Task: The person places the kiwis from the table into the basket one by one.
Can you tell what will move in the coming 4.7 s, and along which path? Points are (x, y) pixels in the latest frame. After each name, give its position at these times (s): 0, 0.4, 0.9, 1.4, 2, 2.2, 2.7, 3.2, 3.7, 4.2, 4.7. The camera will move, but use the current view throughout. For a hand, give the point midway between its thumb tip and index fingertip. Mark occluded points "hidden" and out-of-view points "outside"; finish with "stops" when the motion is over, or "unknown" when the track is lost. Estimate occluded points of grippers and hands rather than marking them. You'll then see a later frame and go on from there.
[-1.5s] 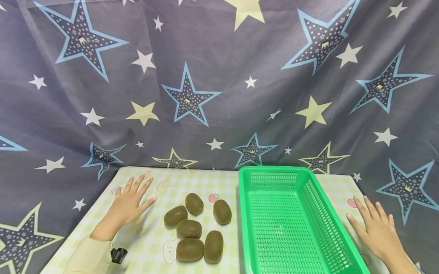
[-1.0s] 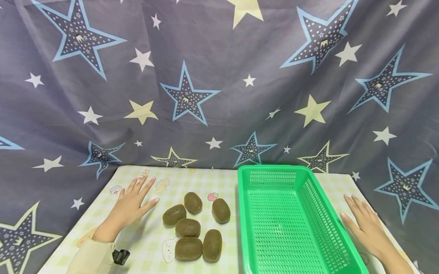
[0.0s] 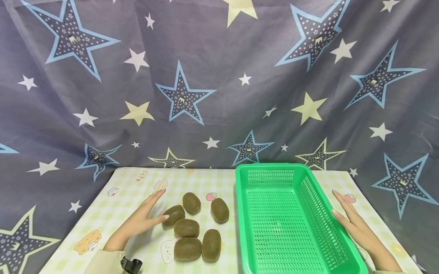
brown kiwi: (174, 215) (174, 215) (174, 215) (174, 214) (172, 212) (172, 209) (178, 207) (188, 205) (201, 202) (218, 200) (234, 199)
left hand: (163, 200) (166, 204) (169, 208) (170, 209) (168, 207) (168, 205) (174, 203) (183, 201) (197, 198) (213, 197) (228, 195)

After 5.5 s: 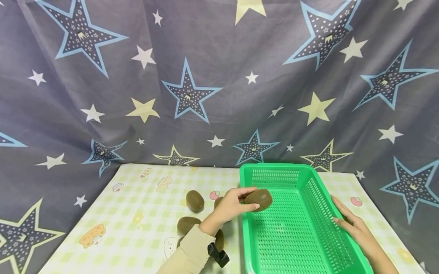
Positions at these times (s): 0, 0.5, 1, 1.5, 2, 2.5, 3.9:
brown kiwi: (258, 200) (258, 202) (269, 215) stops
left hand: (253, 196) (254, 198) (252, 200) (231, 194) (212, 191) (199, 198) (184, 218)

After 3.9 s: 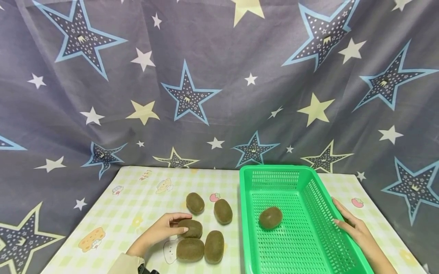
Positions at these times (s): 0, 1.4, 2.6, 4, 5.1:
brown kiwi: (190, 229) (189, 226) (201, 222) (238, 216) (265, 215)
left hand: (184, 221) (185, 220) (198, 216) (233, 210) (261, 210)

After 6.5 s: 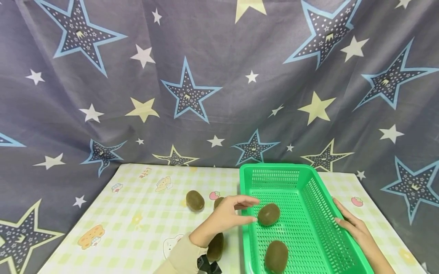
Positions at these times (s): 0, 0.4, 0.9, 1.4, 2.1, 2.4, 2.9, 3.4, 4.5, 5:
brown kiwi: (191, 248) (191, 248) (191, 248) (191, 248) (191, 248) (191, 248) (191, 248) (190, 245) (189, 243) (189, 237)
left hand: (252, 209) (239, 206) (225, 210) (210, 214) (197, 224) (192, 231) (191, 238) (190, 242) (189, 241) (189, 234)

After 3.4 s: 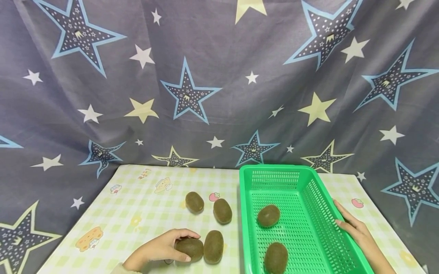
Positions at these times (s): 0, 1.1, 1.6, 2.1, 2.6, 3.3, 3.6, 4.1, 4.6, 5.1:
brown kiwi: (189, 249) (188, 247) (189, 241) (191, 234) (196, 225) (207, 218) (214, 218) (227, 217) (242, 217) (258, 217)
left hand: (190, 244) (189, 242) (189, 236) (191, 230) (197, 221) (208, 215) (214, 214) (227, 213) (243, 212) (257, 212)

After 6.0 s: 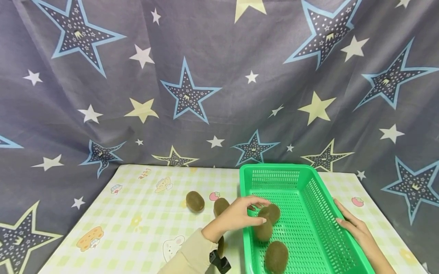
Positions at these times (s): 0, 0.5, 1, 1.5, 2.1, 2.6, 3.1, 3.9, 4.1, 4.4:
left hand: (262, 211) (251, 210) (241, 214) (230, 220) (219, 225) (216, 233) (215, 241) (217, 239) (218, 237) (220, 232)

